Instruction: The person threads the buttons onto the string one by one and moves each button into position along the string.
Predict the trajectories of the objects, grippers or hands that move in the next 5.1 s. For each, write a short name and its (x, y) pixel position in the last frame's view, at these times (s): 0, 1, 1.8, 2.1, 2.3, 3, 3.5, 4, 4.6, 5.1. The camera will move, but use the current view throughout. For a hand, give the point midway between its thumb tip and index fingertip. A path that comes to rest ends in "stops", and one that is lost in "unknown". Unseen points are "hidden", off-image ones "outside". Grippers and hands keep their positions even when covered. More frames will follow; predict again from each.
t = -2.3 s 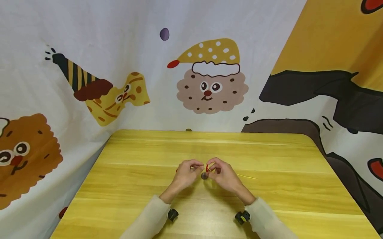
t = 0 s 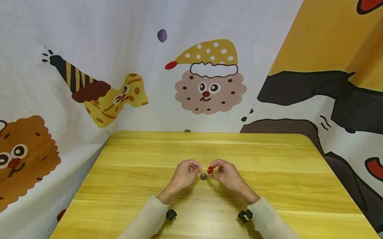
red button: (210, 170) (216, 171) (219, 172) (220, 171) (221, 171) (222, 173) (222, 173) (222, 173) (222, 173) hidden
left hand: (202, 169) (201, 168) (200, 168) (199, 166) stops
right hand: (211, 173) (217, 173) (220, 174) (221, 174) (222, 174) (223, 175) (223, 176) (223, 175) (223, 175) (219, 171)

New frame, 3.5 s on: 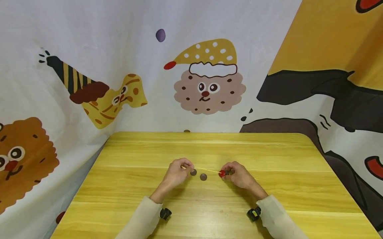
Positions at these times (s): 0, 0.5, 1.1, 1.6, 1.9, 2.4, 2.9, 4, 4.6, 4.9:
left hand: (194, 168) (194, 168) (195, 168) (196, 167) (197, 167) (199, 167) (200, 168) (201, 169) (203, 175) (204, 177)
right hand: (223, 176) (223, 176) (223, 175) (219, 171) (214, 169) (207, 168) (206, 170) (207, 172) (210, 171) (211, 171)

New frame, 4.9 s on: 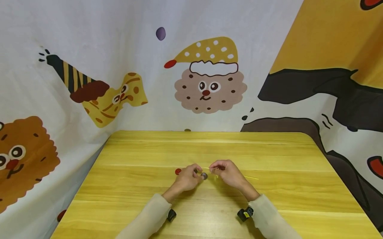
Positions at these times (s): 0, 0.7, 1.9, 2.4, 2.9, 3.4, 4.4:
brown button: (204, 176) (205, 176) (205, 177) (205, 177) (204, 177) (202, 170) (202, 166)
left hand: (204, 176) (205, 177) (206, 177) (206, 178) (205, 178) (204, 170) (203, 166)

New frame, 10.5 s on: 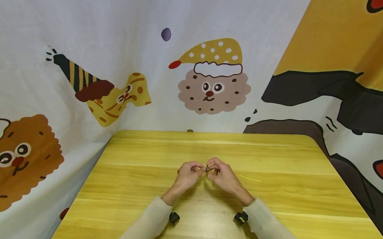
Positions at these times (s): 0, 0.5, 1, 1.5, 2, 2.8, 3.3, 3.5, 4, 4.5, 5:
brown button: (207, 169) (207, 169) (207, 170) (207, 169) (208, 170) (209, 169) (209, 169) (210, 169) (210, 169) (211, 170) (214, 172)
right hand: (208, 171) (208, 171) (208, 172) (208, 172) (208, 173) (209, 171) (210, 171) (210, 171) (210, 171) (212, 173) (215, 174)

